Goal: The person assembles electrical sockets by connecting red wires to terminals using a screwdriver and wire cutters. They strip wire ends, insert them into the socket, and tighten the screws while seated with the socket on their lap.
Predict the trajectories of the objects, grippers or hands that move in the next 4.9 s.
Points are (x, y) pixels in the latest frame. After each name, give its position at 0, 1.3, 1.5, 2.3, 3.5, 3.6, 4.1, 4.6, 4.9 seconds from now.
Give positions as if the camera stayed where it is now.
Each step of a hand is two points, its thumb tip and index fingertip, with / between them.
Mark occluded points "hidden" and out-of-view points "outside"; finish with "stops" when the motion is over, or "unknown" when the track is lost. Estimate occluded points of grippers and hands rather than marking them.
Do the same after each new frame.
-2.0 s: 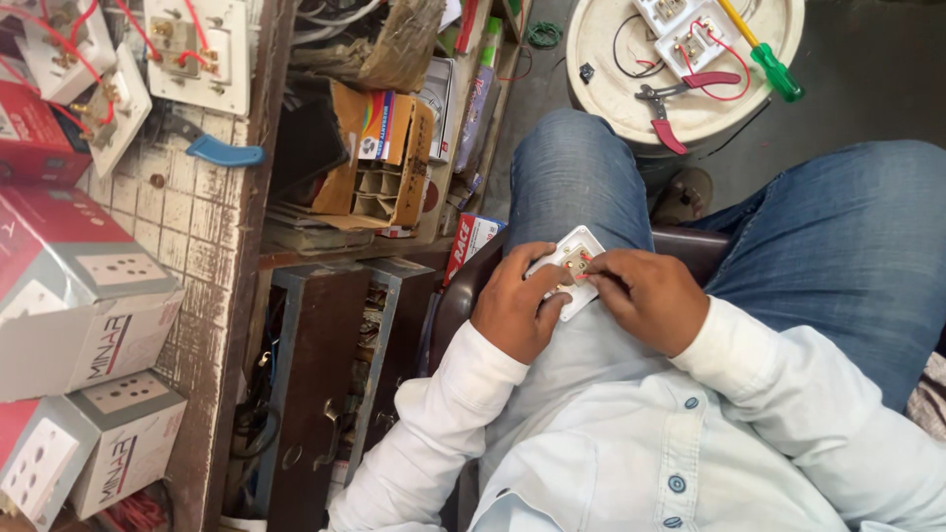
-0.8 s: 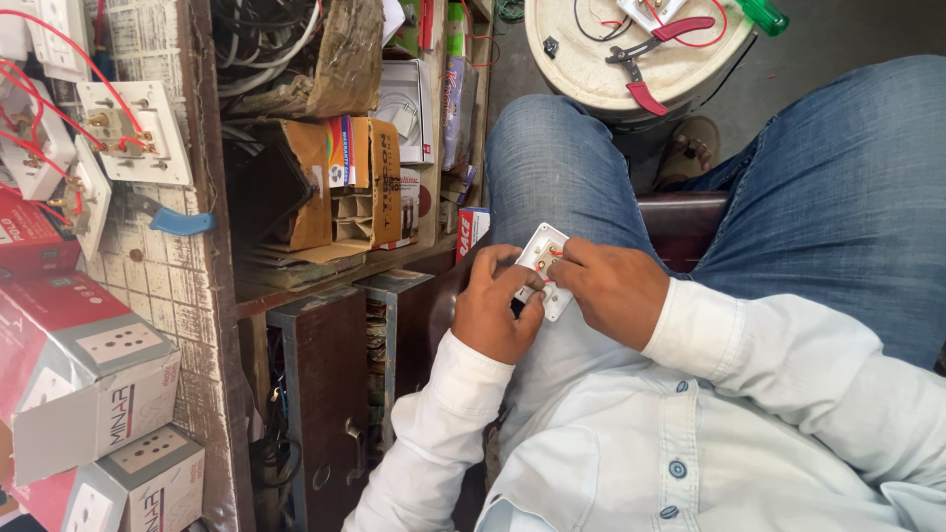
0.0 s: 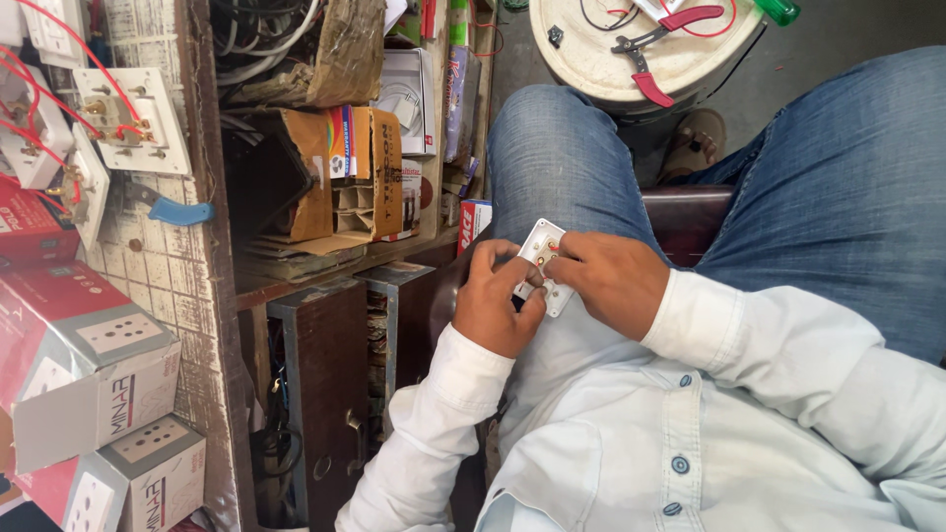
white socket with red wire loop: (544, 266) (551, 258) (517, 225) (543, 393) (555, 150) stops
left hand: (539, 295)/(536, 278) (529, 282)/(536, 271) (509, 256)/(510, 238) (517, 382)/(509, 366) (548, 175)/(547, 154) stops
right hand: (573, 284)/(552, 276) (675, 97)/(684, 85) (677, 153)/(674, 150) (717, 138)/(714, 139) (588, 163)/(549, 164) (595, 162)/(547, 164) (599, 157)/(552, 164) (579, 181)/(535, 173) (584, 169)/(561, 155)

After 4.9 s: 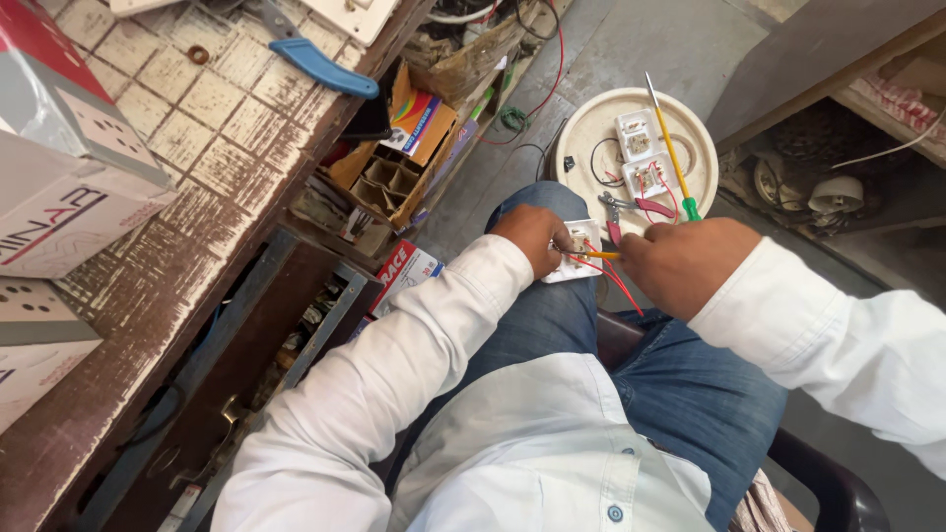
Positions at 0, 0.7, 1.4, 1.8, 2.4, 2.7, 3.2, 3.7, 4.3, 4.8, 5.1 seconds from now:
white socket with red wire loop: (575, 250) (561, 269) (553, 286) (549, 291) (533, 281) (543, 285) (546, 283) (537, 283) (531, 280) stops
small yellow screwdriver: (609, 256) (680, 226) (565, 265) (568, 263) (546, 258) (546, 256) (557, 267) (559, 249) (539, 252) stops
left hand: (558, 259)/(572, 247) (543, 275)/(547, 254) (556, 267)/(554, 255) (551, 266)/(539, 260) (534, 249)/(517, 253) (549, 258)/(561, 253) (545, 256)/(551, 255) (534, 265)/(546, 252) (528, 264)/(532, 253) (527, 260)/(519, 252) (536, 258)/(519, 248)
right hand: (651, 272)/(633, 252) (641, 260)/(651, 245) (554, 271)/(566, 264) (552, 270)/(559, 265) (542, 270)/(556, 267) (540, 268)/(553, 263) (552, 276)/(557, 263) (552, 276)/(551, 267) stops

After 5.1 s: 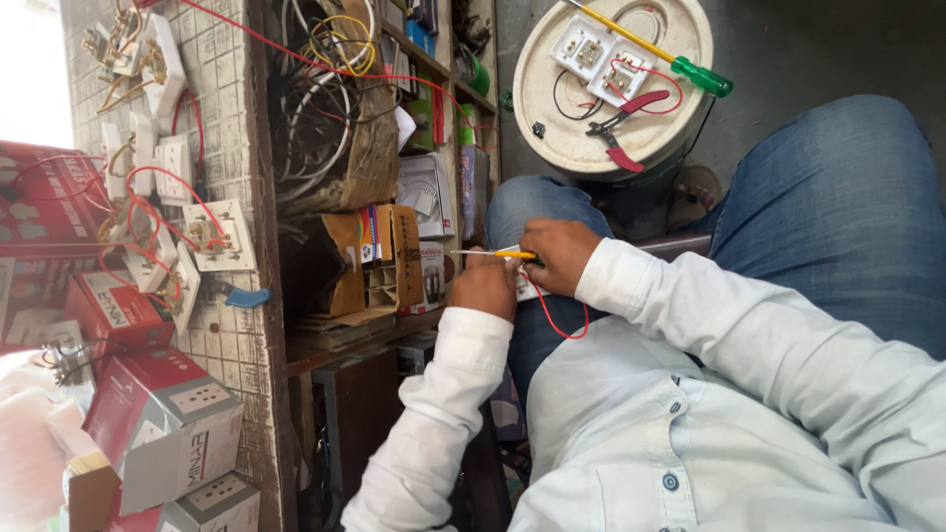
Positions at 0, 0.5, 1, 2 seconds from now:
left hand: (514, 256)/(500, 257) (503, 268)/(504, 257) (503, 266)/(502, 255) (510, 277)/(506, 254)

